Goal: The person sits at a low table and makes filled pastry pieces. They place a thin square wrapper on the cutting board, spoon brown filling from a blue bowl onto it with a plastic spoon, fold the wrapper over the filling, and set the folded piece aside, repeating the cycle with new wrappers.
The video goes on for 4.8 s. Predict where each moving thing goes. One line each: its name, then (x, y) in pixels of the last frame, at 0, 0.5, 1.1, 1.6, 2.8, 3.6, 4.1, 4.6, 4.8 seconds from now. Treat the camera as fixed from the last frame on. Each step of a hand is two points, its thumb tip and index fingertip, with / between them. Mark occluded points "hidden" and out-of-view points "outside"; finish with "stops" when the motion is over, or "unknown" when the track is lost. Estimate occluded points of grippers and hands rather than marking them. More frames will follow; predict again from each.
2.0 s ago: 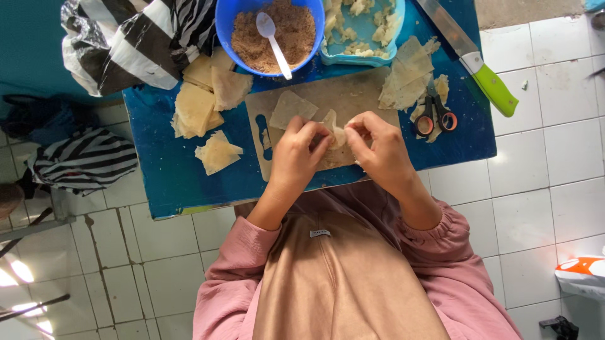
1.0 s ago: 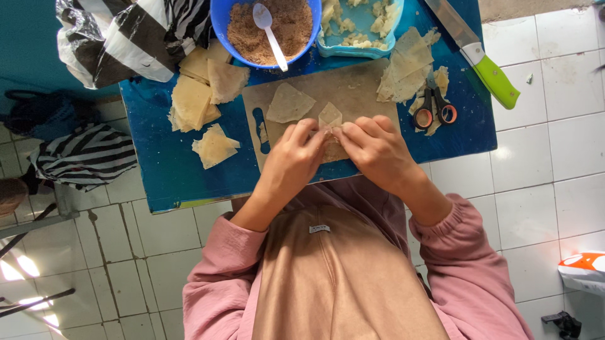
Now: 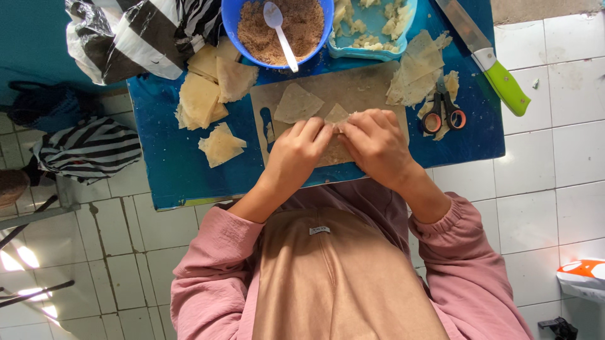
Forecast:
white plastic spoon: (281, 35) (281, 35) (281, 35) (281, 35) (281, 35) (281, 35) (281, 35) (283, 12) (271, 19)
thin pastry wrapper: (337, 120) (333, 117) (333, 117) (334, 112) (328, 101) hidden hidden hidden hidden
thin pastry wrapper: (297, 104) (297, 104) (297, 104) (297, 104) (301, 101) (293, 103) (318, 114) (318, 120) (317, 119)
left hand: (322, 141)/(329, 125) (327, 122)/(323, 117) (320, 141)/(325, 115) (334, 131)/(325, 102) (305, 118)/(295, 89) (281, 105)/(281, 87) (311, 111)/(304, 107) (312, 116)/(307, 104) (313, 116)/(308, 103)
right hand: (343, 136)/(343, 127) (342, 121)/(342, 117) (339, 128)/(341, 118) (338, 121)/(340, 112) (337, 105)/(338, 95) (328, 117)/(322, 111) (317, 97)/(319, 69) (291, 7)/outside outside

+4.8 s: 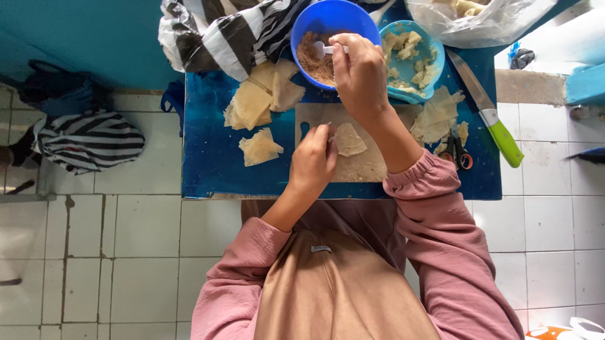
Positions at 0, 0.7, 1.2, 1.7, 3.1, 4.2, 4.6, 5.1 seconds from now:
white plastic spoon: (330, 50) (378, 63) (367, 141) (367, 142) (366, 63) (347, 55) stops
left hand: (333, 141)/(331, 129) (336, 132)/(335, 120) (325, 137)/(324, 120) (328, 133)/(326, 114) (337, 131)/(335, 117) (333, 145)/(331, 137) (334, 147)/(334, 142) (335, 143)/(332, 136)
right hand: (334, 34)/(329, 29) (430, 40)/(414, 36) (396, 146)/(389, 141) (395, 147)/(389, 140) (394, 48)/(387, 40) (345, 137)/(348, 129) (350, 154)/(346, 143) (346, 141)/(349, 137)

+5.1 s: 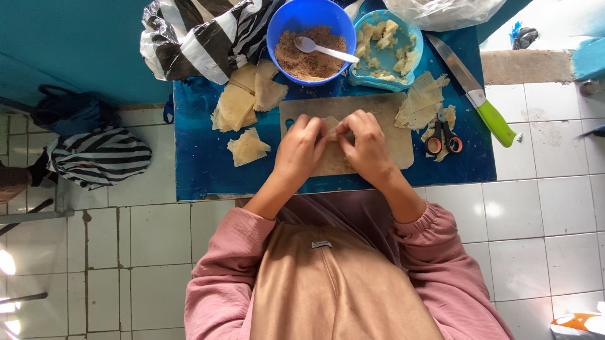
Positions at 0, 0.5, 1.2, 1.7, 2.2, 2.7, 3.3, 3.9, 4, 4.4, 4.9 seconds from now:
thin pastry wrapper: (330, 128) (329, 127) (330, 123) (329, 119) (325, 113) hidden hidden hidden hidden hidden hidden
small stack of pastry wrappers: (269, 92) (269, 92) (269, 92) (269, 92) (269, 92) (269, 92) (263, 88) (298, 132) (306, 139) (309, 135) (314, 140)
left hand: (328, 138)/(324, 132) (325, 135)/(319, 132) (324, 127)/(323, 120) (320, 132)/(322, 122) (291, 135)/(288, 114) (274, 134)/(265, 117) (250, 128)/(242, 112) (291, 133)/(303, 114) (294, 135)/(304, 117) (289, 136)/(304, 118) (304, 142)/(314, 124)
right hand: (339, 135)/(341, 131) (337, 134)/(338, 129) (333, 129)/(333, 119) (333, 126)/(334, 119) (335, 118)/(332, 107) outside (261, 96)/(251, 74) (306, 131)/(303, 106) (321, 126)/(320, 104) (392, 118)/(386, 102) (327, 139)/(323, 138)

